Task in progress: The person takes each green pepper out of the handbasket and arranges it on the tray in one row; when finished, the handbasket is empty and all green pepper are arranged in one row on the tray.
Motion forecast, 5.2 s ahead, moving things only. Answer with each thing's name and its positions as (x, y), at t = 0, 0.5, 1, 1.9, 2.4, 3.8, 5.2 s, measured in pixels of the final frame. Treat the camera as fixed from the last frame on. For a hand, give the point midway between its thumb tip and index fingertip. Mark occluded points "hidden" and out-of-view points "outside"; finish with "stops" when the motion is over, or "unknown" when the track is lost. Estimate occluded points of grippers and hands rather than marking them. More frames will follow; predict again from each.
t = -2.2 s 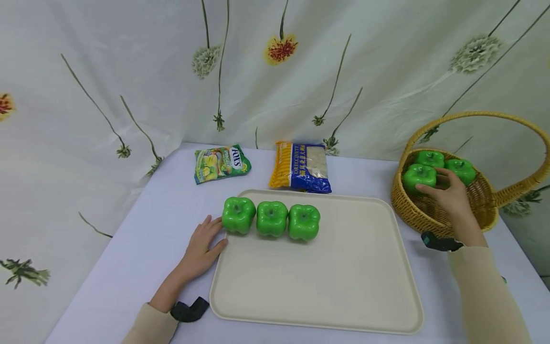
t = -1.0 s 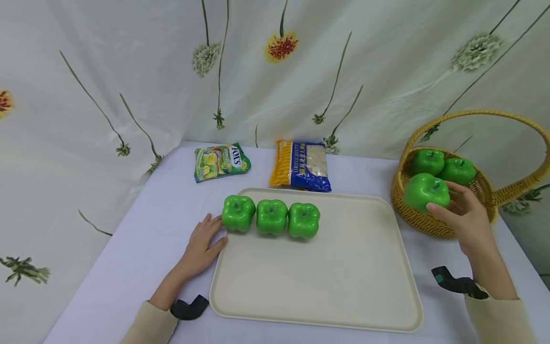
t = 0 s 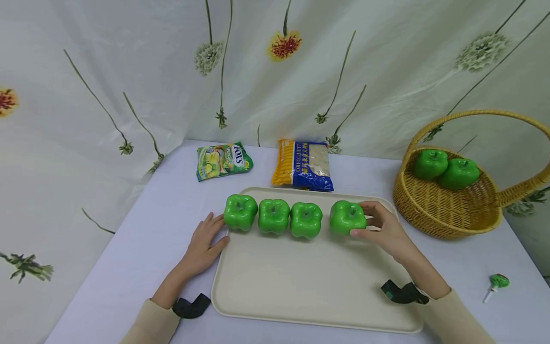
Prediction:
green pepper: (347, 218) (342, 223) stops
right hand: (343, 217) (338, 222) (334, 223) (332, 223) (333, 220) (484, 147) (459, 163)

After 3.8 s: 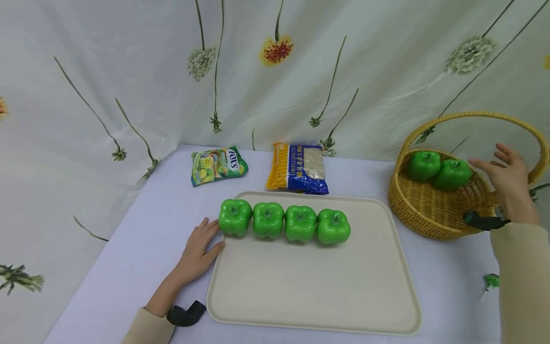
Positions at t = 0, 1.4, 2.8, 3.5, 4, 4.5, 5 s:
green pepper: (452, 174) (452, 175) (463, 171) (441, 187) (388, 210) (370, 221) (366, 226)
right hand: (475, 148) (451, 164) (466, 160) (440, 181) (385, 204) (363, 214) (358, 221)

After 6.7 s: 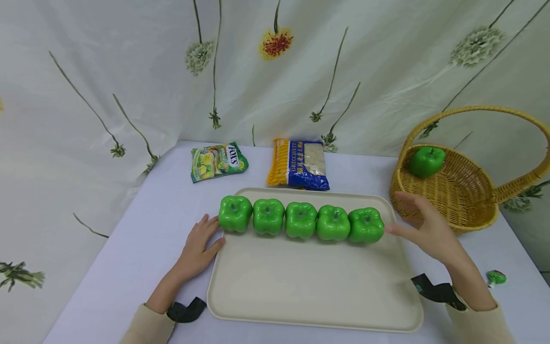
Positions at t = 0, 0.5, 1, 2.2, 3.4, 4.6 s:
green pepper: (427, 161) (427, 161) (427, 161) (428, 162) (441, 155) (416, 215)
right hand: (380, 209) (462, 141) (469, 125) (426, 149) (437, 145) (414, 208)

